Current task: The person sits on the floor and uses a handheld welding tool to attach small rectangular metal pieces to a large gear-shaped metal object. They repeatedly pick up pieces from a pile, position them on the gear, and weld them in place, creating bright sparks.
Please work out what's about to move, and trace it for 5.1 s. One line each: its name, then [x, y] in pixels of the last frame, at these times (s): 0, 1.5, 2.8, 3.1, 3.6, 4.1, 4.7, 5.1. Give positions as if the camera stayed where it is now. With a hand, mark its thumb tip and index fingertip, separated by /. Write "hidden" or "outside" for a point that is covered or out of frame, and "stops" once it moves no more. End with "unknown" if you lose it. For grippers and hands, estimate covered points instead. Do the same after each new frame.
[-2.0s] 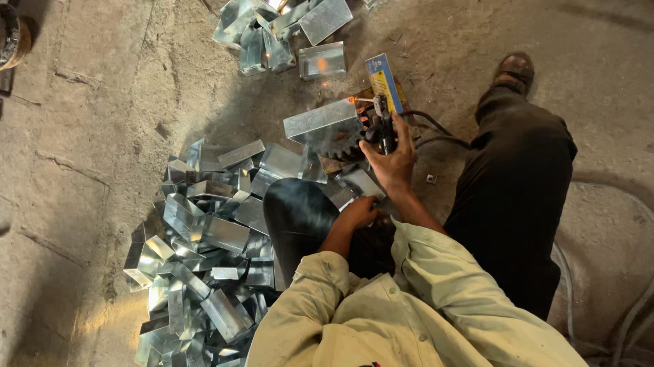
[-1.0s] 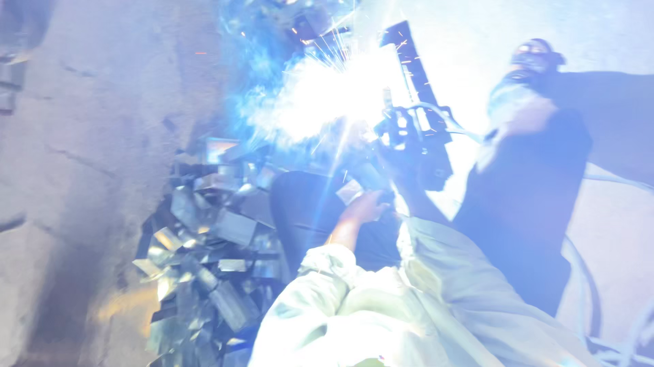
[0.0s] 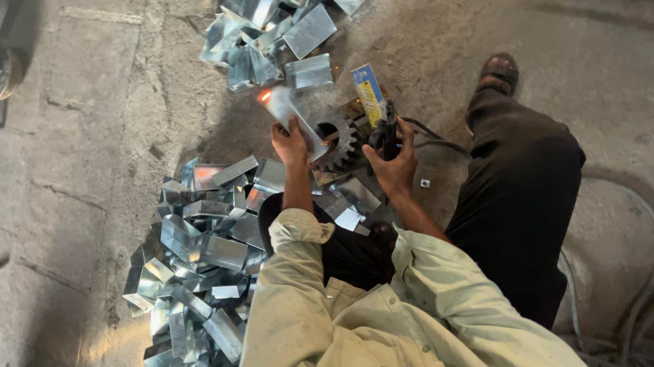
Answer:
black welding electrode holder: [387, 133] [365, 148] [379, 132] [376, 135] stops
folded sheet metal box: [293, 122] [295, 125] [301, 117] [297, 119] [314, 133] stops
left hand: [297, 117]/[288, 120] [306, 182]/[302, 180] [325, 140]/[316, 125] [303, 117]/[305, 114] [317, 116]/[314, 109] [365, 209]/[363, 197] [373, 212]/[370, 204] [372, 212]/[366, 203]
right hand: [366, 148]/[397, 119] [347, 164]/[368, 129] [360, 150]/[387, 117] [357, 153]/[384, 119] [355, 153]/[378, 120] [356, 156]/[378, 124] stops

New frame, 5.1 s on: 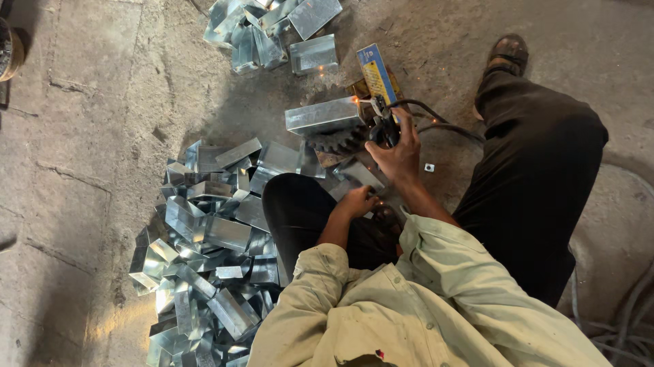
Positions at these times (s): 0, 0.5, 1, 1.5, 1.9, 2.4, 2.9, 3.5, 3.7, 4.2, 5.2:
black welding electrode holder: [384, 124] [380, 121] [397, 117] [401, 115] [388, 117] [376, 121] [374, 122] [378, 118] [376, 120] [377, 126] [393, 116]
folded sheet metal box: [323, 117] [323, 117] [323, 117] [330, 103] [314, 106] [311, 107] [311, 107] [311, 107] [311, 107] [311, 107] [316, 111]
left hand: [377, 199]/[371, 189] [376, 198]/[373, 190] [361, 172]/[360, 164] [334, 120]/[317, 103] [309, 105]/[300, 103] [308, 136]/[310, 131] [313, 158]/[317, 156] [312, 160]/[315, 157] [312, 160]/[315, 157] [312, 165]/[313, 164] [312, 127]/[320, 124]
right hand: [368, 143]/[393, 110] [371, 142]/[392, 111] [381, 132]/[405, 105] [381, 132]/[409, 104] [369, 135]/[396, 102] [364, 140]/[384, 103] [362, 141]/[380, 103] [362, 137]/[384, 101] [362, 140]/[384, 103] [364, 141]/[382, 104] [377, 135]/[403, 101]

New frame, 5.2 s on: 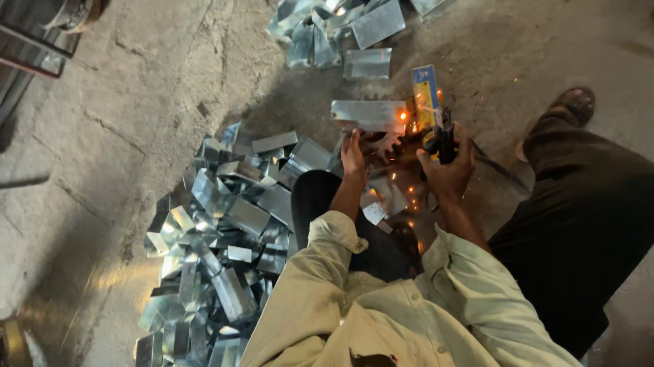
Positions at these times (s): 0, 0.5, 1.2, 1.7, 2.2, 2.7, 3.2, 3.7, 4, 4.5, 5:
black welding electrode holder: [441, 136] [429, 140] [421, 137] [421, 140] [440, 135] [440, 132] [440, 133] [443, 123] [439, 123] hidden hidden
folded sheet metal box: [369, 115] [364, 115] [368, 113] [358, 115] [368, 108] outside hidden hidden hidden hidden hidden
left hand: [354, 131]/[361, 130] [361, 114]/[363, 116] [361, 119]/[363, 124] [349, 138]/[356, 139] [357, 110]/[359, 111] outside [281, 197]/[278, 196] [278, 277]/[268, 277] [298, 246]/[283, 238] [259, 284]/[236, 287] [240, 304]/[238, 309]
right hand: [420, 151]/[455, 124] [410, 155]/[441, 123] [408, 155]/[432, 120] [409, 154]/[436, 122] [418, 145]/[452, 120] [420, 146]/[452, 117] [417, 147]/[448, 119] [429, 140]/[451, 109] [431, 139]/[449, 107] unknown

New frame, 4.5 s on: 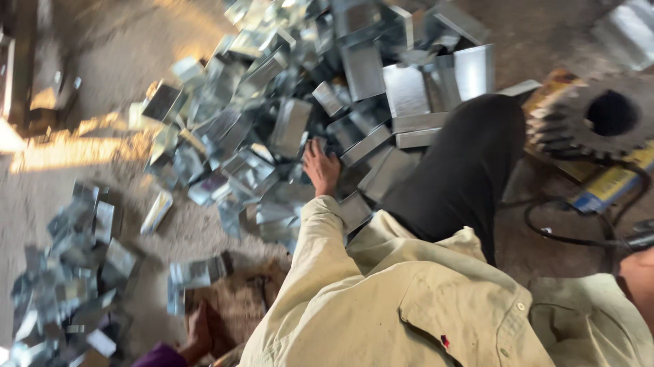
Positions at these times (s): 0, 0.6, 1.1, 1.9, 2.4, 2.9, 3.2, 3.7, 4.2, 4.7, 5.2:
black welding electrode holder: hidden hidden hidden [644, 215] [529, 136] [514, 138] [503, 135] [526, 134] [526, 142] [525, 143] [529, 155]
shiny sheet metal piece: hidden [269, 155] [422, 105] [417, 103] hidden hidden hidden hidden hidden hidden hidden
shiny sheet metal piece: hidden [321, 189] [321, 189] [337, 188] [408, 68] [420, 88] [420, 88] [420, 88] hidden hidden hidden
shiny sheet metal piece: hidden hidden hidden hidden hidden [323, 196] [323, 205] [375, 149] [430, 121] [397, 110] [397, 110]
shiny sheet metal piece: hidden hidden hidden hidden hidden hidden hidden hidden hidden [343, 209] [402, 162]
left hand: [335, 154]/[316, 138] [302, 151]/[295, 153] [409, 134]/[403, 112] [333, 209]/[342, 193] [399, 110]/[409, 76] [308, 233]/[315, 202] [311, 226]/[319, 201] [340, 149]/[346, 134] [372, 122]/[370, 126] [349, 234]/[347, 223] [363, 177]/[360, 177]

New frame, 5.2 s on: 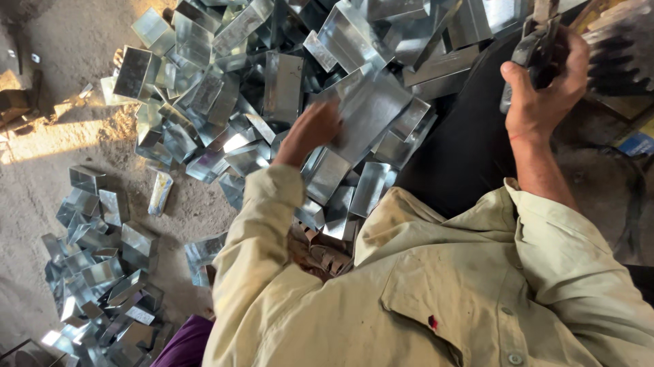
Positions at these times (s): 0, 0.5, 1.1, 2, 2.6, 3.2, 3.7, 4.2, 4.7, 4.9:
black welding electrode holder: [533, 51] [544, 70] [505, 62] outside outside outside outside outside outside outside
folded sheet metal box: hidden [322, 174] [317, 163] outside outside outside outside outside outside outside
shiny sheet metal piece: [368, 110] [405, 63] [405, 63] hidden hidden hidden hidden hidden hidden hidden
left hand: [335, 122]/[332, 123] [290, 164]/[287, 178] [324, 178]/[314, 167] outside outside outside [580, 47]/[612, 25] [570, 31]/[594, 11] [621, 9]/outside outside
right hand: [509, 64]/[553, 28] [519, 84]/[557, 52] [485, 73]/[522, 43] outside outside outside outside outside outside outside

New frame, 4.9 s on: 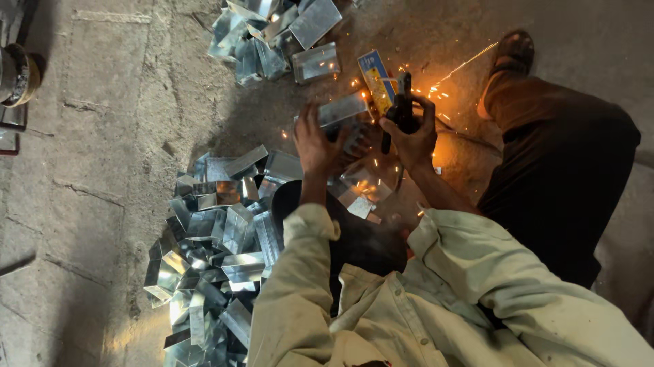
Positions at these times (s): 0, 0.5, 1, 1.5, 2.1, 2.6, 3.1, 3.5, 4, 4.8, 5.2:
black welding electrode holder: [401, 108] [420, 105] [369, 123] [365, 126] [365, 128] [368, 131] [422, 110] [406, 108] [383, 111] [376, 112] [378, 113]
folded sheet metal box: [335, 111] [303, 114] [304, 117] [302, 117] [302, 117] [302, 117] [302, 117] [310, 95] [321, 105] [316, 112] [316, 112]
left hand: [341, 130]/[315, 107] [305, 113]/[302, 115] [307, 121]/[308, 124] [315, 166]/[315, 164] [315, 167]/[314, 164] [314, 166]/[313, 163] [308, 132]/[309, 122] [325, 111]/[315, 105] [321, 100]/[320, 93] [352, 173]/[351, 165] [352, 174]/[352, 166]
right hand: [383, 121]/[410, 98] [421, 95]/[420, 91] [357, 149]/[375, 104] [355, 154]/[371, 112] [356, 156]/[369, 114] [359, 155]/[369, 116] [414, 107]/[427, 91] [395, 119]/[413, 96] [365, 138]/[392, 100] [363, 140]/[386, 104] [362, 140]/[380, 102]

